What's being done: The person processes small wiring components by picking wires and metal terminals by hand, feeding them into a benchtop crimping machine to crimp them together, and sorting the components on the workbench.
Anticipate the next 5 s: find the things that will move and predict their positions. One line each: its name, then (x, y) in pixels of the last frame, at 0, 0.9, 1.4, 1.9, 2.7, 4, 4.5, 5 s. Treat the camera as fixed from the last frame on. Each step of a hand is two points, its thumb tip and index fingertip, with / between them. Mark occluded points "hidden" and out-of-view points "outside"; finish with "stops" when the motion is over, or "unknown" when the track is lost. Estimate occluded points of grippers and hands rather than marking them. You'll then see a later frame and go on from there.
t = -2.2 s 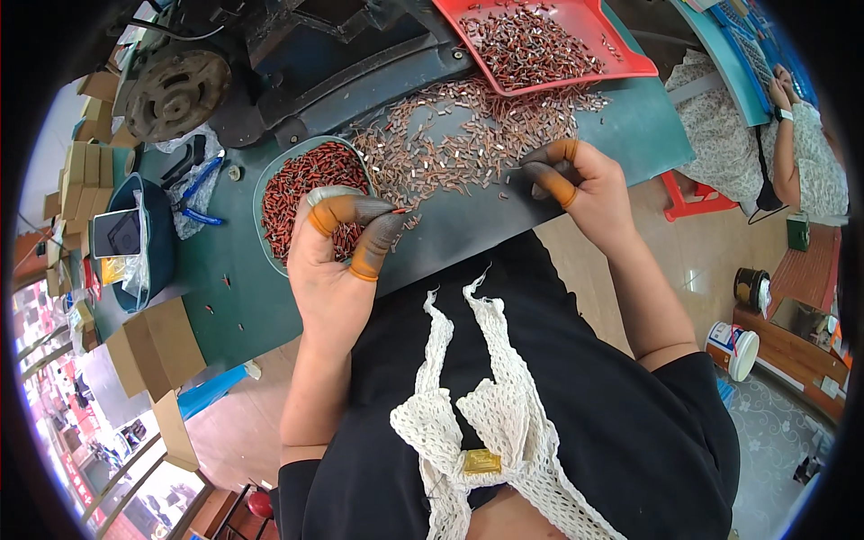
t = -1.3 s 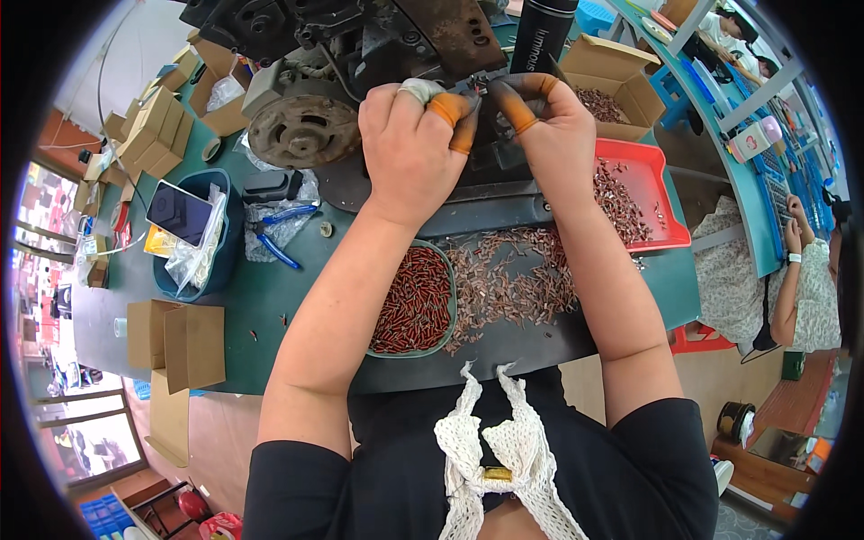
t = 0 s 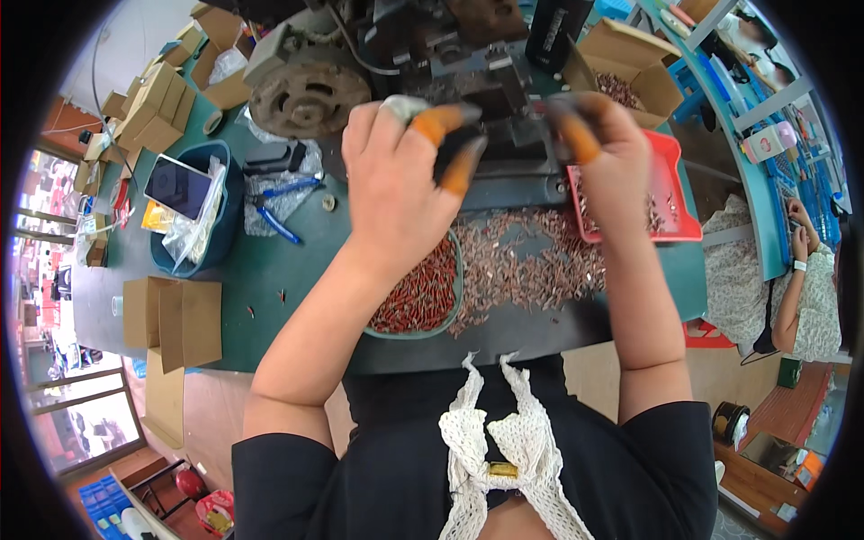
small red sleeved wire piece: hidden (434, 260) (465, 263) (486, 289) (464, 295) (450, 289) (456, 296) (462, 301)
left hand: (471, 149)/(462, 118) (427, 278)/(423, 260) (461, 284)/(449, 262) (477, 298)/(466, 284) (456, 308)/(448, 292) (443, 302)/(434, 285) (447, 306)/(441, 289) (454, 315)/(445, 294)
right hand: (555, 113)/(553, 98) (452, 267)/(445, 257) (481, 258)/(471, 257) (581, 321)/(584, 308) (533, 255)/(541, 233) (595, 272)/(596, 253) (608, 316)/(610, 302) (595, 296)/(602, 286)

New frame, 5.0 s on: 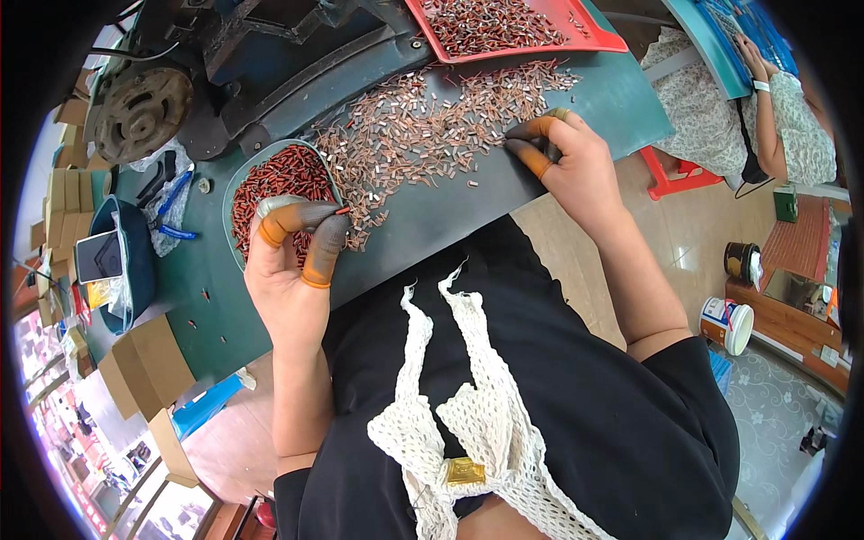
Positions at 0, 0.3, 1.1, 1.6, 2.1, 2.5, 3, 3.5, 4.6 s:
small red sleeved wire piece: (343, 211) (348, 202) outside outside hidden hidden hidden hidden hidden
small red sleeved wire piece: hidden hidden hidden hidden hidden hidden hidden (281, 179) (324, 200)
left hand: (342, 229)/(319, 212) (347, 219)/(327, 204) (267, 7)/outside outside outside outside (306, 186)/(291, 164) (287, 201)/(270, 185) (324, 218)/(304, 202)
right hand: (521, 147)/(523, 133) (530, 138)/(539, 124) outside outside outside outside (498, 7)/outside (311, 166)/(307, 157) (518, 163)/(511, 146)

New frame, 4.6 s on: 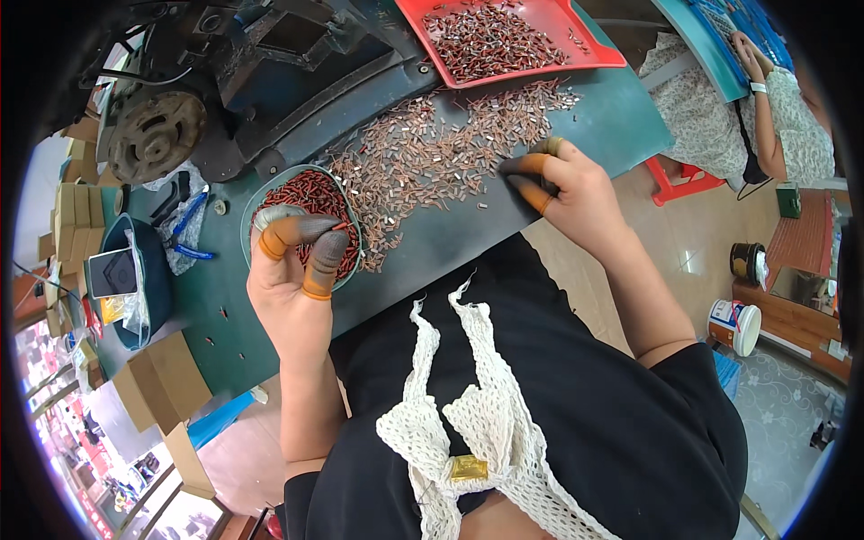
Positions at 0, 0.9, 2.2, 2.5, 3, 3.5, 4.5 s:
small red sleeved wire piece: (343, 225) (331, 134) outside hidden hidden hidden hidden
left hand: (343, 243)/(323, 227) (322, 157)/(303, 147) (282, 23)/(266, 16) (280, 20)/(259, 23) (289, 25)/(271, 12) (315, 221)/(286, 193) (311, 232)/(302, 218)
right hand: (525, 183)/(517, 167) (429, 111)/(434, 89) outside outside outside (488, 13)/(485, 1) (324, 198)/(330, 191)

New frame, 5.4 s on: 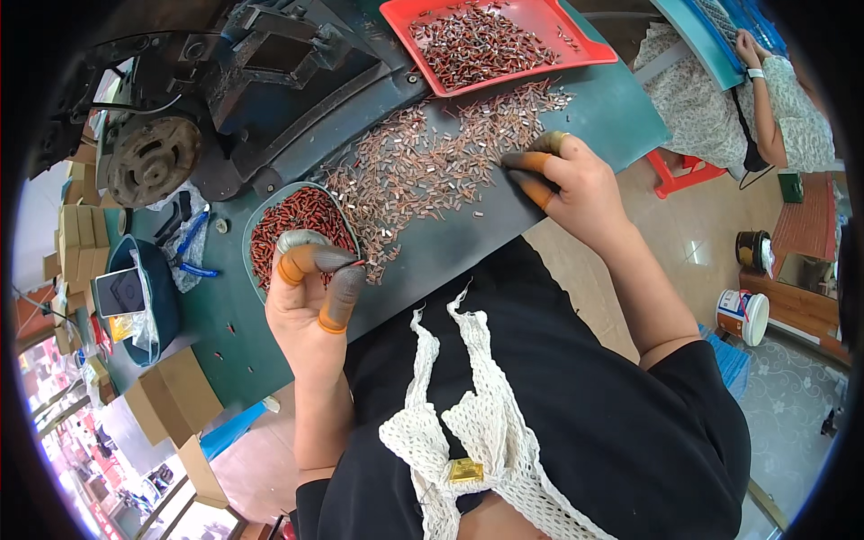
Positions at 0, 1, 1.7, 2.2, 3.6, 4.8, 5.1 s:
small red sleeved wire piece: (360, 263) (285, 86) (256, 14) hidden hidden hidden hidden
small red sleeved wire piece: hidden hidden hidden hidden hidden (333, 235) (389, 256)
left hand: (366, 278)/(333, 257) (281, 107)/(260, 100) (263, 45)/(247, 43) unknown
right hand: (529, 178)/(517, 160) (316, 24)/(323, 16) (273, 5)/outside (277, 7)/outside (432, 137)/(422, 123) (331, 215)/(340, 227) (471, 209)/(472, 191)

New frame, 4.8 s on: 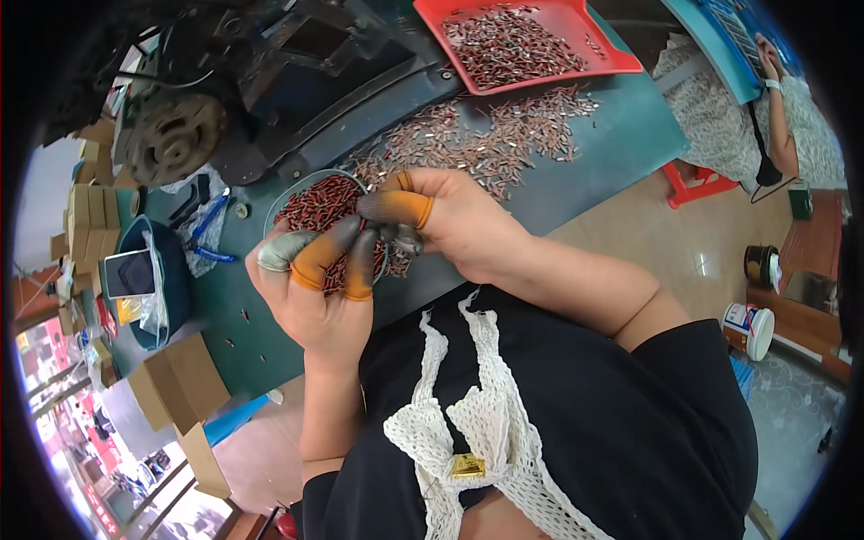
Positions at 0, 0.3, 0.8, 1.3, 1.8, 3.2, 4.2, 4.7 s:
small red sleeved wire piece: (365, 223) (420, 248) (384, 225) (319, 85) (299, 0) (290, 1) hidden hidden
small metal terminal with copper lead: hidden hidden hidden (384, 39) outside outside hidden hidden
left hand: (368, 236)/(348, 224) (414, 262)/(404, 252) (387, 239)/(365, 229) (320, 114)/(298, 109) (304, 34)/(278, 29) (298, 34)/(277, 27) unknown
right hand: (365, 202)/(372, 215) (502, 207)/(504, 190) (559, 234)/(558, 205) (408, 50)/(413, 36) (326, 5)/outside (316, 5)/outside (480, 186)/(466, 132) unknown

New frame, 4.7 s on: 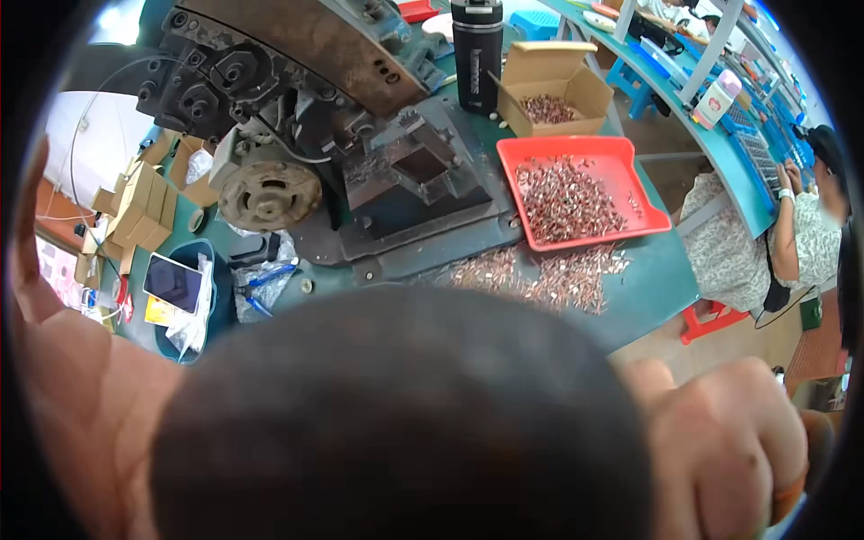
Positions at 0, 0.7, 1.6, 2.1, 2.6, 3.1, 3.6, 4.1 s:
small red sleeved wire piece: hidden hidden hidden hidden (444, 384) (438, 375) (432, 372) (469, 317)
left hand: (162, 92)/(147, 41) (238, 335)/(214, 285) (386, 346)/(375, 328) (404, 350)/(386, 329) (437, 391)/(431, 378) (434, 389)/(420, 375) (430, 383)/(413, 366) (466, 331)/(453, 315)

